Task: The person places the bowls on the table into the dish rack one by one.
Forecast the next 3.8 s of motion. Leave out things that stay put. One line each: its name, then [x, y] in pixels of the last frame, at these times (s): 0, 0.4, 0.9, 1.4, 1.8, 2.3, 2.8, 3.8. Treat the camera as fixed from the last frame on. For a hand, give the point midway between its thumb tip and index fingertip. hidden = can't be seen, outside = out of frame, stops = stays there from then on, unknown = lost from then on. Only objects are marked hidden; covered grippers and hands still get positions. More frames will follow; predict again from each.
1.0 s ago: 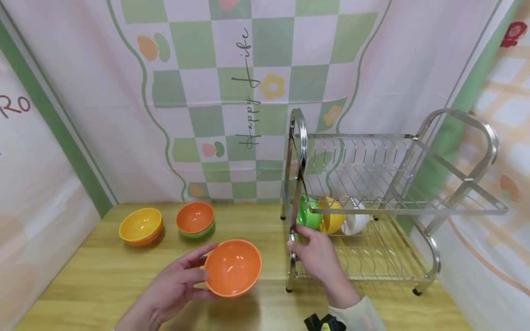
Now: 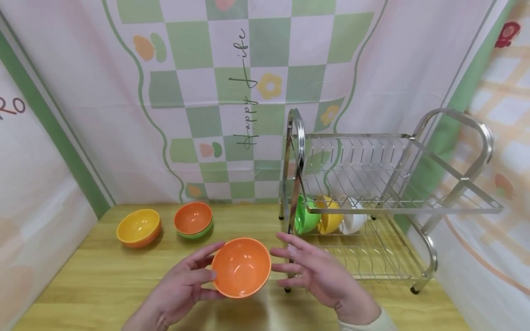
orange plastic bowl: [241, 268] [243, 268] [245, 269] [247, 267] [249, 267] [260, 272] [306, 259] [377, 227]
right hand: [293, 242] [279, 247] [276, 251] [278, 249] [280, 248] [290, 251] [338, 240] [411, 221]

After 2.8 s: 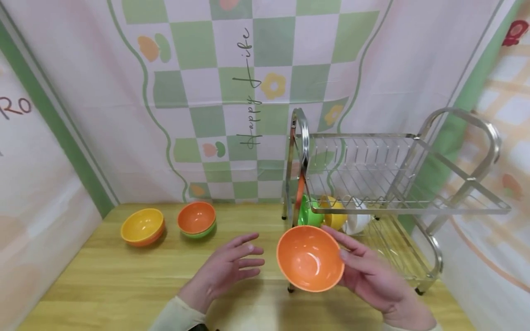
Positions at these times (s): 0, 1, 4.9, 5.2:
orange plastic bowl: [311, 259] [381, 227] hidden hidden
left hand: [268, 240] [303, 234] stops
right hand: [343, 241] [416, 221] unknown

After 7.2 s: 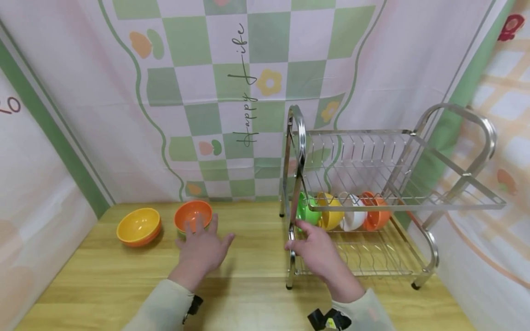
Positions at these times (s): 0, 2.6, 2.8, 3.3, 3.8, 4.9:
orange plastic bowl: [193, 215] [193, 222] [193, 222] [191, 220] [190, 213] [216, 232]
left hand: [235, 222] [190, 215] [192, 213] [189, 213] [187, 209] [213, 225]

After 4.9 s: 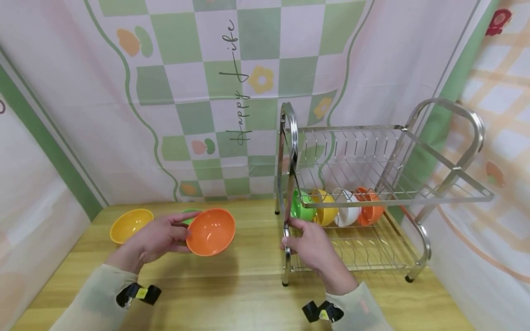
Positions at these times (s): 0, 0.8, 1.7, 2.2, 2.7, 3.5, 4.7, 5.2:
orange plastic bowl: [210, 232] [227, 264] [239, 272] [241, 273] [242, 271] [250, 269] [259, 270] [286, 265]
left hand: [208, 224] [222, 253] [233, 260] [234, 260] [235, 260] [243, 258] [251, 257] [258, 236]
right hand: [294, 227] [295, 228] [295, 226] [304, 222] [315, 230] [287, 243] [286, 250] [315, 244]

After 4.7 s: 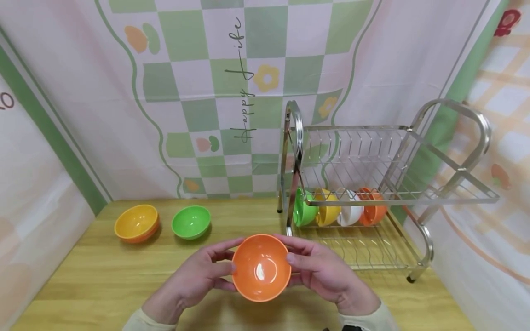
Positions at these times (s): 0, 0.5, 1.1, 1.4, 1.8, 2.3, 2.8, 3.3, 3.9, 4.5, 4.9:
orange plastic bowl: [262, 268] [288, 262] [336, 237] [335, 236] [324, 239] [316, 240] [313, 241] [311, 242] [308, 243] stops
left hand: [254, 254] [261, 234] [284, 231] [290, 230] [293, 228] [299, 227] stops
right hand: [290, 248] [318, 243] [368, 225] [363, 225] [345, 227] [334, 227] [330, 228] [327, 228] [323, 229] stops

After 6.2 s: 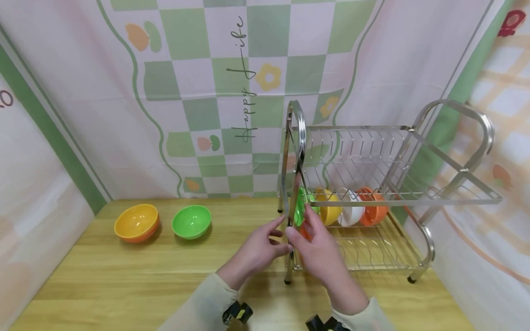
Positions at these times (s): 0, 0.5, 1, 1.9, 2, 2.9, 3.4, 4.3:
green plastic bowl: [191, 222] [191, 222] [191, 222] [192, 223] [193, 221] [195, 219] [198, 219] [209, 221]
left hand: [301, 228] [265, 222] [218, 215] [194, 215] [192, 217] [194, 220] [197, 221] [207, 220]
right hand: [305, 213] [297, 217] [297, 223] stops

